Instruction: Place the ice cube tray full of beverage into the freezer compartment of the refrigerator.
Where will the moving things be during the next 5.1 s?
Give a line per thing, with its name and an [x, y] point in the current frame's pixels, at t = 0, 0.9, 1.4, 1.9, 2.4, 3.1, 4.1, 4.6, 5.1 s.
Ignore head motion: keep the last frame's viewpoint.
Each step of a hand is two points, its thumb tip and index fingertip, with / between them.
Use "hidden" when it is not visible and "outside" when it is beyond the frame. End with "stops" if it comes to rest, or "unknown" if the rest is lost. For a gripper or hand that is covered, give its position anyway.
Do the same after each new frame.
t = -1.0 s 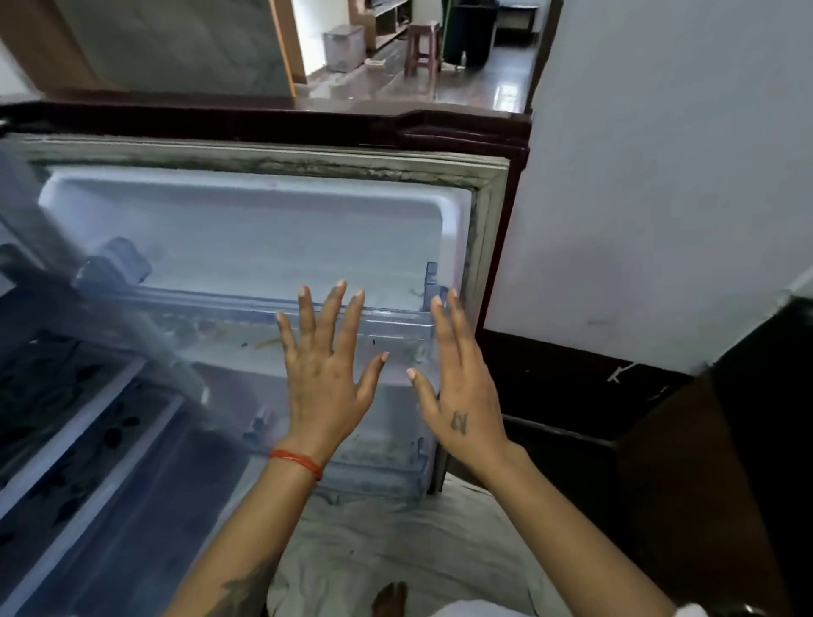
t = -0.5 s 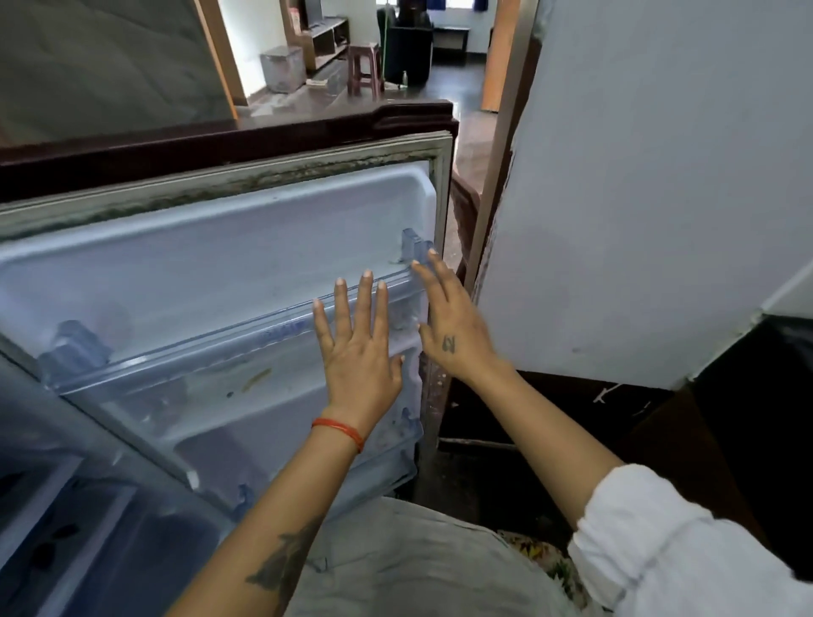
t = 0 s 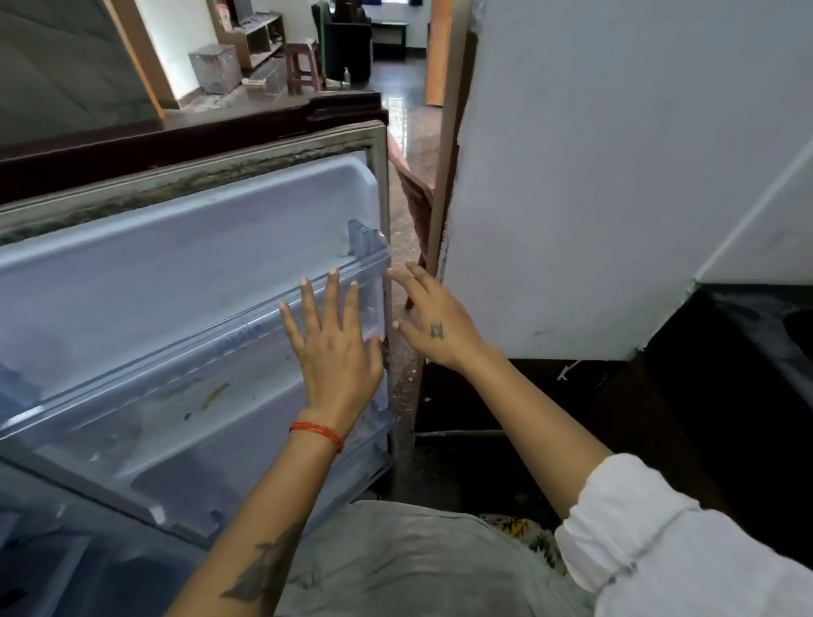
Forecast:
maroon refrigerator door: [222, 369] outside stops
white ice cube tray with orange beverage: hidden outside outside outside outside outside [443, 570] outside outside
left hand: [378, 335]/[353, 281] outside outside outside outside outside [318, 612]/[318, 579] outside outside
right hand: [397, 321]/[392, 267] outside outside outside outside outside [526, 496]/[516, 468] [281, 526]/[269, 508] [1, 616]/outside

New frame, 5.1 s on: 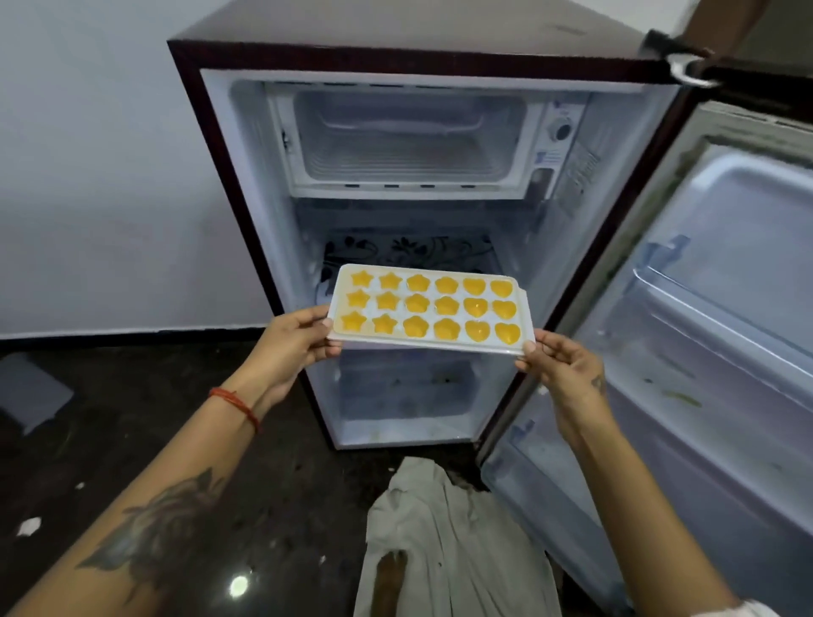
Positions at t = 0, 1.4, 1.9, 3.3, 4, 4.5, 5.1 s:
maroon refrigerator door: [692, 382] [692, 382] [692, 382] outside outside [390, 474] [407, 281]
white ice cube tray with orange beverage: [431, 308] [410, 154] [407, 154] [401, 157] [401, 157] [401, 157] hidden
left hand: [332, 322]/[340, 306] [338, 167]/[338, 163] [349, 163]/[347, 169] outside [542, 593]/[567, 510] outside/[259, 441] [227, 296]/[204, 250]
right hand: [525, 346]/[529, 333] [477, 165]/[479, 162] [468, 165]/[477, 169] outside outside [281, 616]/[402, 542] [216, 326]/[202, 242]

